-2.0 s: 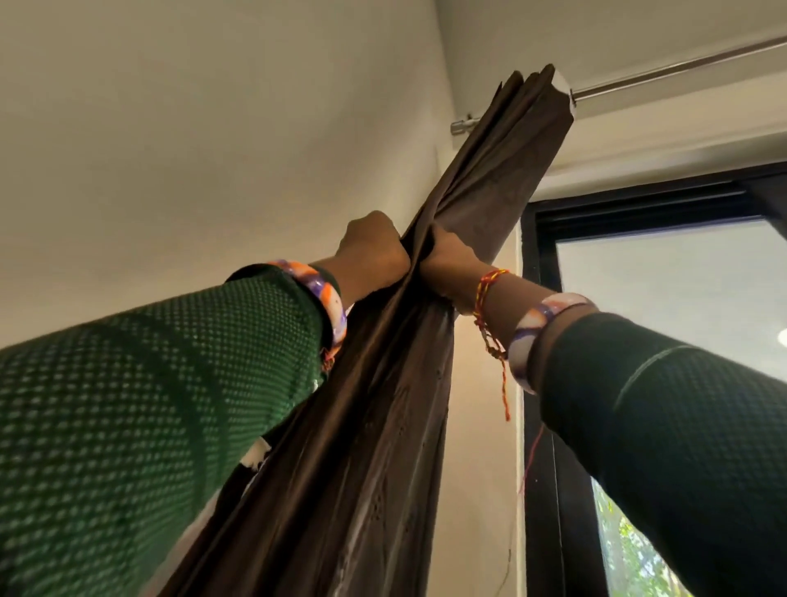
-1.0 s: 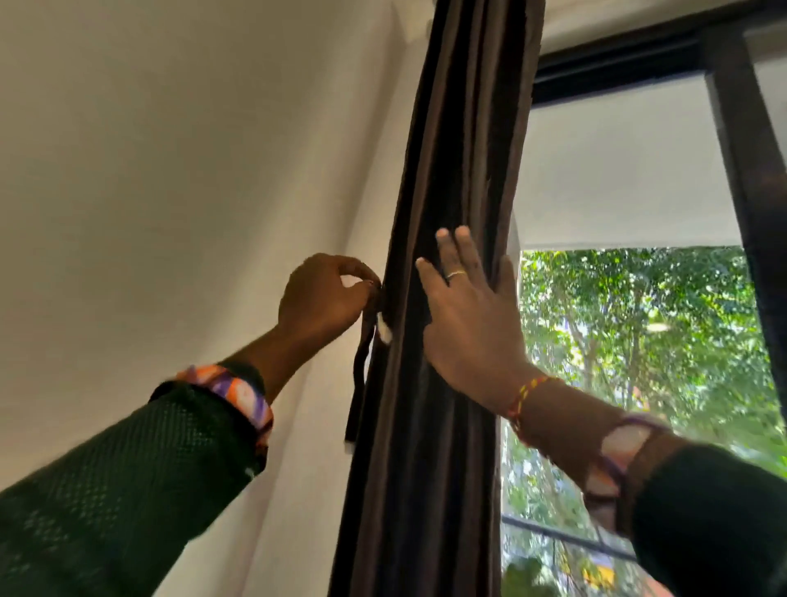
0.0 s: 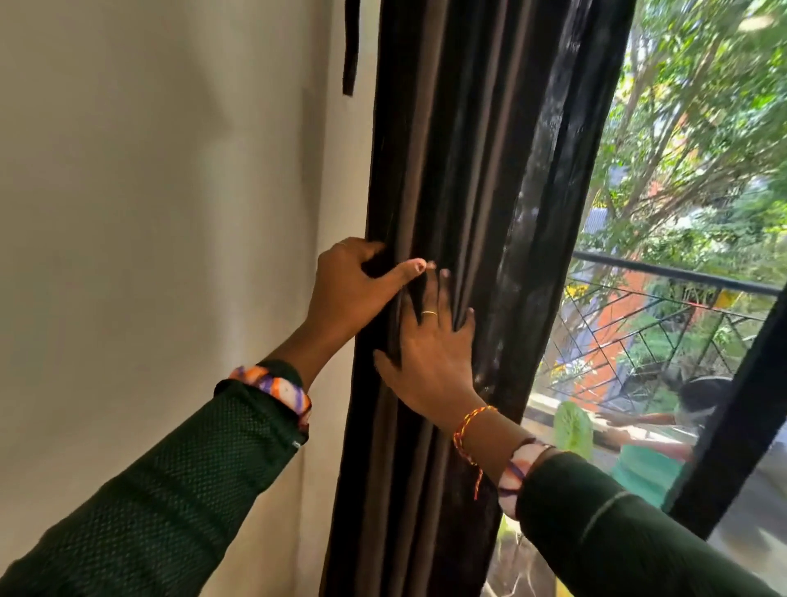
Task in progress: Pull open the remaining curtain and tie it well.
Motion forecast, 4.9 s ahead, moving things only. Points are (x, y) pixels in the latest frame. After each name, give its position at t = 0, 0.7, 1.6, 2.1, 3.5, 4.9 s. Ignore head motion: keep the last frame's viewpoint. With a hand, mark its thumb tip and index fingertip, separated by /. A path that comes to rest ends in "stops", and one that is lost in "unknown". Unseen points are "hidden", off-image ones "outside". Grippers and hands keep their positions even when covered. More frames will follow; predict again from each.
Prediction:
dark brown curtain: (461, 246) (436, 291) (455, 292) (452, 292) outside outside
brown curtain tieback strap: (352, 43) hidden hidden hidden outside outside
left hand: (418, 254)/(403, 249) (357, 249)/(348, 252) (400, 257)/(391, 278) (409, 267)/(394, 278) outside outside
right hand: (377, 345)/(405, 277) (447, 284)/(508, 219) (453, 341)/(483, 271) (452, 333)/(457, 280) outside outside

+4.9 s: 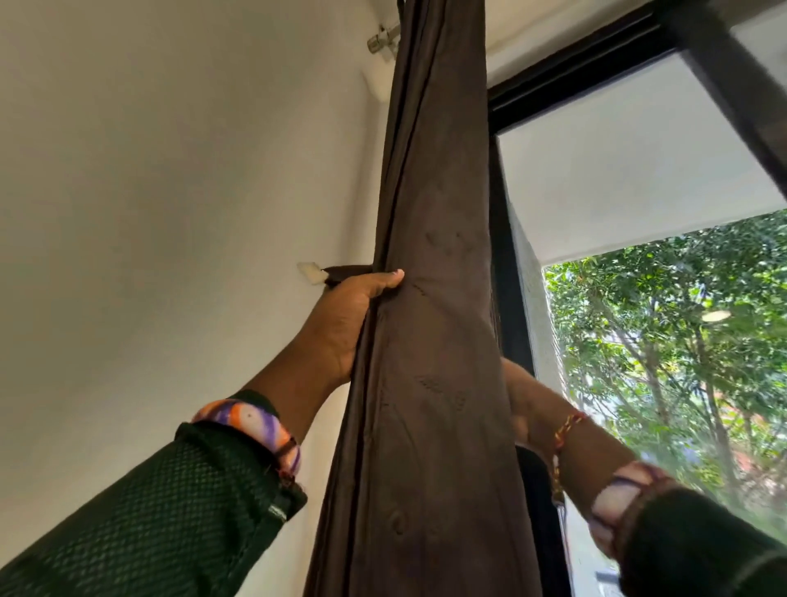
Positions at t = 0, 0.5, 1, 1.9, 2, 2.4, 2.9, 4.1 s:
dark brown curtain: (430, 320) (494, 308) (514, 300) (519, 294) (514, 300) (475, 288) (477, 265) (472, 288)
brown curtain tieback strap: (344, 273) (390, 252) (406, 232) (560, 191) (542, 242) (511, 225) (507, 194) (472, 214)
left hand: (406, 276)/(425, 287) (458, 252)/(476, 263) (458, 256)/(455, 268) (531, 213)/(536, 142) (527, 219)/(586, 135) (510, 217)/(485, 186) (519, 241)/(488, 209) (508, 156)/(473, 230)

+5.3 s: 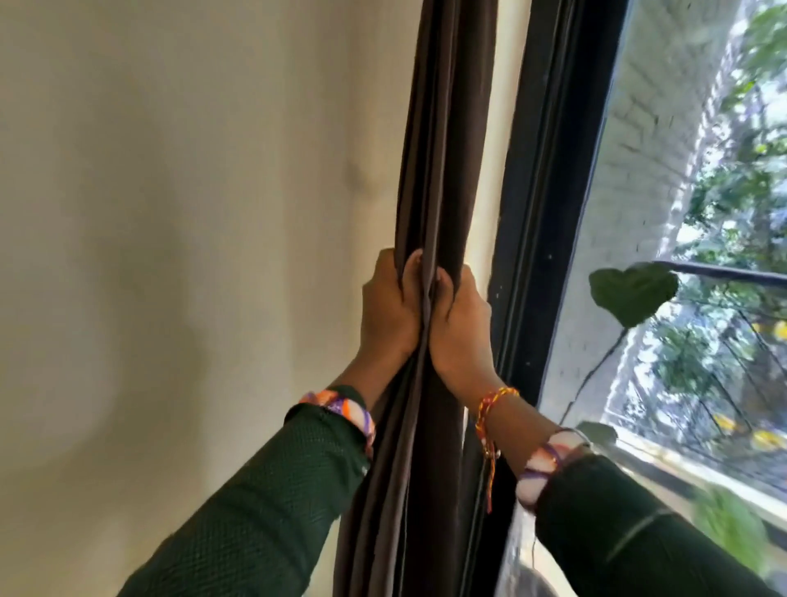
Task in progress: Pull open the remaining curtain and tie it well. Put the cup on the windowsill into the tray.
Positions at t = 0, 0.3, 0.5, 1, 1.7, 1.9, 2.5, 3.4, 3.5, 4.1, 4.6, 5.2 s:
dark brown curtain: (428, 283) (433, 289) (451, 278) hidden hidden hidden hidden hidden hidden hidden hidden hidden
left hand: (412, 247)/(415, 258) (418, 251)/(404, 240) (449, 259)/(451, 200) unknown
right hand: (440, 267)/(431, 280) (443, 263)/(444, 270) (478, 267)/(481, 276) unknown

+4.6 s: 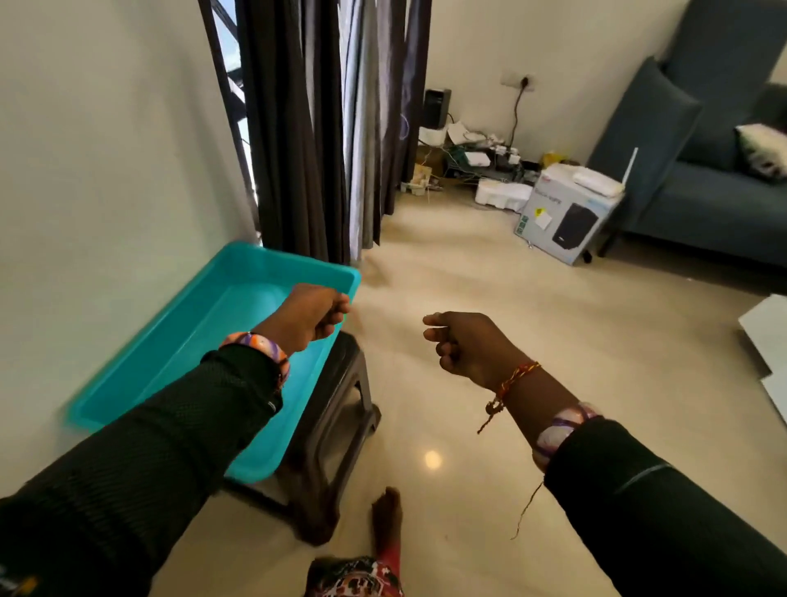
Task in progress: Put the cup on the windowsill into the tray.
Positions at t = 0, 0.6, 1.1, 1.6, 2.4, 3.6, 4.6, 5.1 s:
clear glass cup: hidden hidden hidden hidden (295, 169) (288, 205) (424, 159) (410, 158)
clear glass cup: hidden hidden hidden hidden (319, 160) (318, 186) (404, 178) (379, 192)
left hand: (346, 294)/(351, 299) (396, 156)/(402, 155) (364, 138)/(368, 133) (319, 142)/(299, 145) (295, 204)/(284, 217) (282, 238)/(283, 244) (410, 204)/(411, 209) (380, 217)/(375, 225)
right hand: (434, 320)/(425, 321) (433, 154)/(430, 152) (386, 136)/(384, 137) (331, 134)/(333, 129) (318, 170)/(314, 174) (322, 186)/(321, 190) (405, 180)/(403, 184) (379, 188)/(374, 194)

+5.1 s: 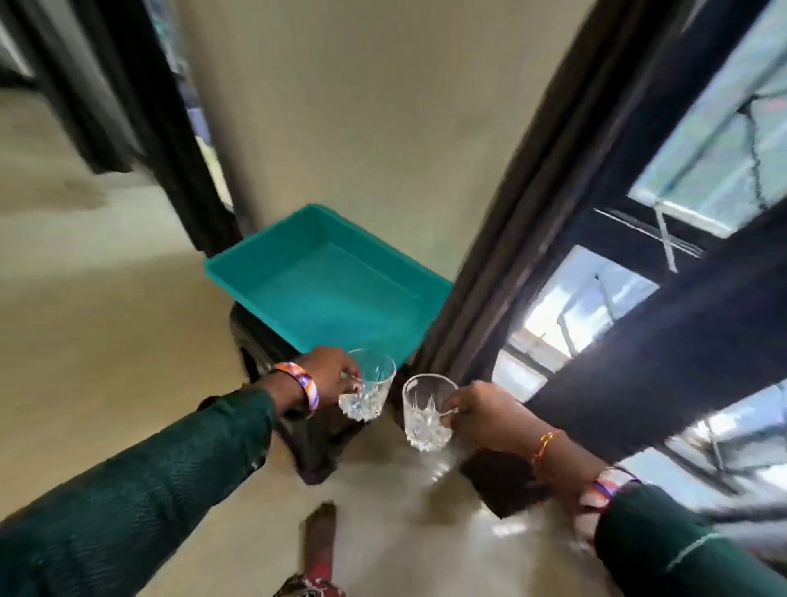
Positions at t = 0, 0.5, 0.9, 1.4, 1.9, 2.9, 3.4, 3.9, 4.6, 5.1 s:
clear glass cup: (365, 385) (243, 229) (233, 247) (230, 237) (254, 259) hidden hidden hidden hidden hidden
clear glass cup: (429, 411) (315, 269) (289, 269) stops
left hand: (360, 384)/(361, 382) (258, 265)/(263, 265) (243, 280)/(245, 280) (261, 275)/(262, 272) (426, 347)/(423, 349) outside outside outside outside outside
right hand: (443, 417)/(445, 417) (318, 276)/(314, 275) (289, 270)/(290, 271) (312, 272)/(308, 263) (431, 339)/(419, 335) outside outside outside outside outside

